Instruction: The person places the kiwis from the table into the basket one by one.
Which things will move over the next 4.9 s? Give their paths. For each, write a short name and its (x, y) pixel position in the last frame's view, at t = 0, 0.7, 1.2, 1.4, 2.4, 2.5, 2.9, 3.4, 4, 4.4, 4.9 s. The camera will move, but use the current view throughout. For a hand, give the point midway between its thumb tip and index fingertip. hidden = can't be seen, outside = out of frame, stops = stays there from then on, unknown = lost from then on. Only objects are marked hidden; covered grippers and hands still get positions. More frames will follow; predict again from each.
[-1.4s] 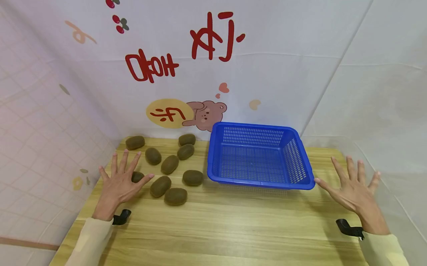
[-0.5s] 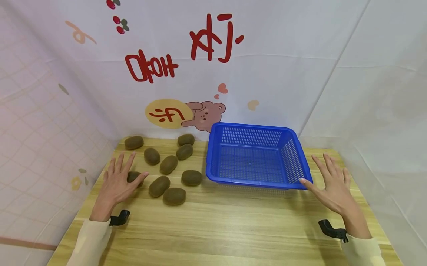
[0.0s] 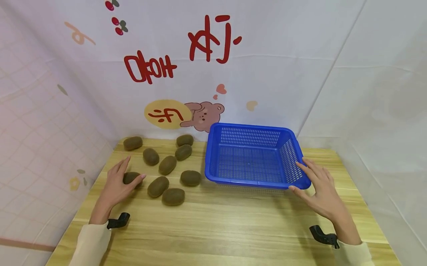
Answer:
brown kiwi: (131, 178) (131, 179) (131, 180) (131, 180) (133, 173) (134, 172) (141, 169) (153, 164) (164, 159) (174, 155) (186, 152)
left hand: (134, 166) (135, 176) (135, 179) (134, 179) (135, 172) (137, 171) (145, 167) (156, 162) (167, 157) (176, 153) (190, 151)
right hand: (296, 177) (288, 189) stops

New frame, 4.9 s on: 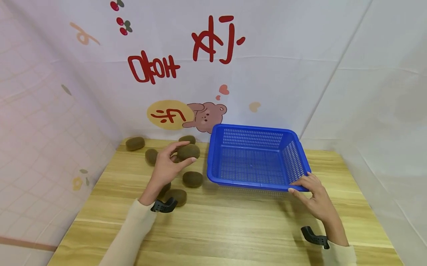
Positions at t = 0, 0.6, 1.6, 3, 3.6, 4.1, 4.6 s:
brown kiwi: (188, 152) (209, 151) (227, 175) stops
left hand: (192, 151) (213, 150) (227, 151) (180, 158) (164, 171) (164, 182) (163, 184)

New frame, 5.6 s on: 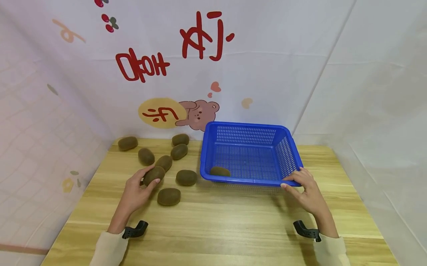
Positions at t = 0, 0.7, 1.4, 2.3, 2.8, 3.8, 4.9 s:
brown kiwi: (153, 177) (162, 169) (171, 156) (194, 151) (206, 144) (219, 151) (236, 147)
left hand: (155, 174) (163, 166) (173, 154) (199, 148) (211, 142) (222, 142) (191, 139)

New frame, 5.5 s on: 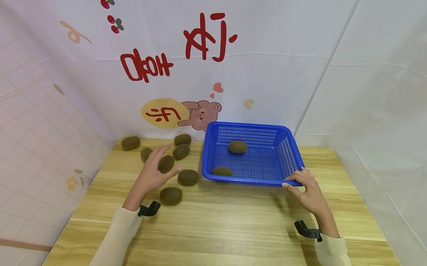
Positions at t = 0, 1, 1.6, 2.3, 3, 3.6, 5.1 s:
brown kiwi: (171, 196) (171, 196) (171, 196) (170, 193) (173, 183) (180, 174) (205, 152)
left hand: (177, 158) (174, 190) (177, 197) (176, 194) (177, 183) (185, 174) (210, 151)

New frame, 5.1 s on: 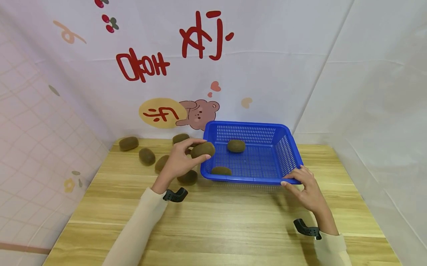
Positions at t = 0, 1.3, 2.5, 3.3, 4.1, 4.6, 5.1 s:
brown kiwi: (203, 151) (223, 153) stops
brown kiwi: (187, 177) (187, 177) (187, 177) (187, 177) (187, 178) (185, 174) (184, 168)
left hand: (208, 150) (226, 142) (200, 145) (194, 172) (193, 178) (192, 174) (189, 167)

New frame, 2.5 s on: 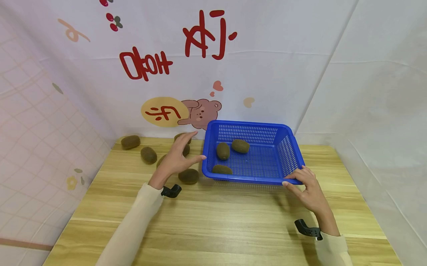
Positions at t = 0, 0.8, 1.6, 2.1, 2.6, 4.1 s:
brown kiwi: (188, 176) (188, 176) (189, 177) (187, 173) (185, 167) (195, 147)
left hand: (202, 145) (196, 171) (195, 177) (193, 173) (191, 166) (201, 145)

